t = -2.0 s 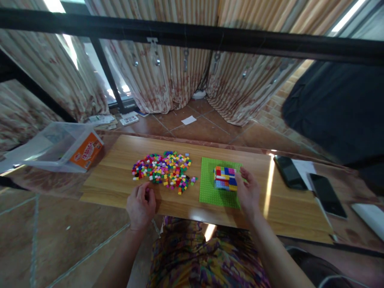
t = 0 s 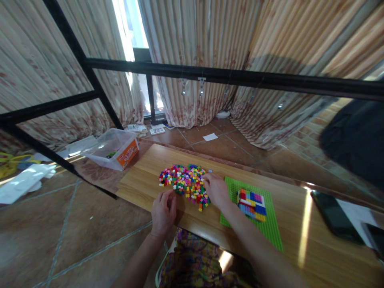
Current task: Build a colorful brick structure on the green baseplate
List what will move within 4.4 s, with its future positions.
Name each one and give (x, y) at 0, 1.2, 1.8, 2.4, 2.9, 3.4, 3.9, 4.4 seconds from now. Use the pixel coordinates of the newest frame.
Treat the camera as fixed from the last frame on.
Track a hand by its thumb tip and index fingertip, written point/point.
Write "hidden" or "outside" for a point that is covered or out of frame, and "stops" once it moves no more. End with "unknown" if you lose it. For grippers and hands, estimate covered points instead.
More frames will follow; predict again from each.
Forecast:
left hand: (174, 198)/(175, 191) (190, 195)/(189, 194) (190, 196)/(189, 194) (190, 195)/(189, 194) (190, 196)/(189, 194) (190, 196)/(190, 194) (190, 198)/(191, 197) (189, 198)/(191, 197)
right hand: (205, 181)/(201, 182) (258, 206)/(252, 206) (257, 205)/(251, 204) (262, 203)/(265, 198) (255, 201)/(262, 196) (269, 205)/(271, 199) (226, 207)/(222, 203) (213, 181)/(208, 180)

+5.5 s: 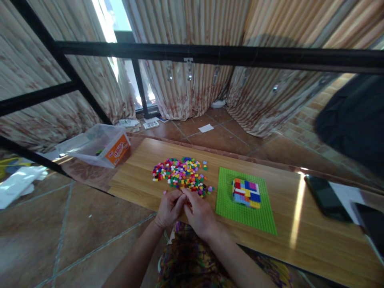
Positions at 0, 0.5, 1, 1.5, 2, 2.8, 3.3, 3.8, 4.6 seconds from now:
small yellow brick: hidden (191, 194) (249, 202) (252, 197) (248, 196) stops
left hand: (187, 196)/(186, 205) (186, 194)/(186, 201) (189, 194)/(188, 195) stops
right hand: (187, 204)/(180, 189) (193, 199)/(190, 193) (249, 203)/(247, 198) (255, 200)/(252, 196) (251, 198)/(244, 195) (252, 195)/(256, 186) (250, 193)/(255, 185) (278, 196)/(273, 193) (205, 183)/(200, 182)

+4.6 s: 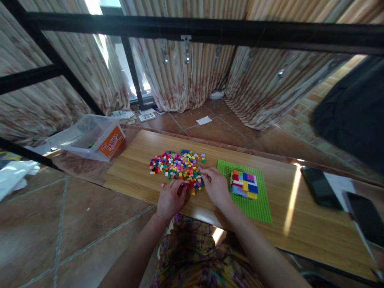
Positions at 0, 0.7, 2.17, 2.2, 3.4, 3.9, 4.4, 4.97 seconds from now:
right hand: (203, 175)/(198, 174) (204, 177)/(201, 178) (248, 189)/(245, 195) (248, 189)/(245, 194) (213, 167)/(208, 166) (193, 158)/(190, 159) (196, 165)/(194, 165) (239, 198)/(236, 195)

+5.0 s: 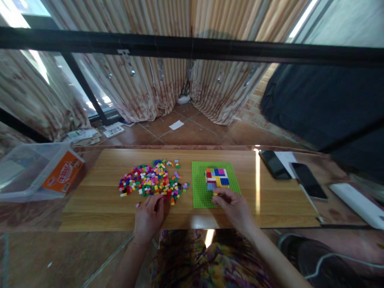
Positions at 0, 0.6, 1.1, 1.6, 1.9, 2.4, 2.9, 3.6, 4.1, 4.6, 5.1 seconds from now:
small yellow brick: (215, 194) (224, 188) stops
right hand: (214, 197)/(213, 193) (226, 187)/(222, 187) (227, 186)/(222, 187) (227, 186)/(223, 187) (227, 186)/(222, 186) (228, 192)/(221, 186) (242, 183)/(237, 176) (168, 173)/(164, 172) (165, 174)/(164, 174) (165, 174)/(163, 175) (217, 190)/(216, 187)

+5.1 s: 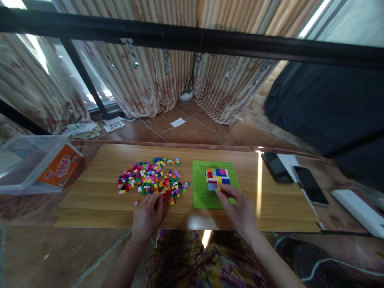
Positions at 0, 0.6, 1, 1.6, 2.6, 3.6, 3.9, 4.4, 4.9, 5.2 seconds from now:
small yellow brick: (218, 190) (228, 187) stops
small orange brick: hidden hidden hidden hidden hidden hidden hidden hidden (179, 198) (222, 202)
right hand: (218, 192)/(217, 188) (229, 186)/(229, 186) (233, 183)/(231, 181) (228, 183)/(228, 181) (194, 211)/(190, 208) (179, 200)/(174, 197) (175, 198)/(175, 196) (171, 196)/(169, 194) (180, 199)/(177, 202) (218, 202)/(218, 202)

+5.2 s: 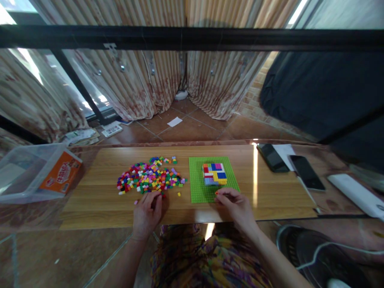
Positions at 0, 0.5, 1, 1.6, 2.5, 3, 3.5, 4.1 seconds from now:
small orange brick: (217, 194) (233, 185) (229, 182) (226, 181) stops
right hand: (214, 195)/(214, 196) (233, 184)/(231, 185) (230, 180)/(229, 184) (226, 177)/(228, 182) (227, 177)/(226, 177) (223, 177)/(224, 177) unknown

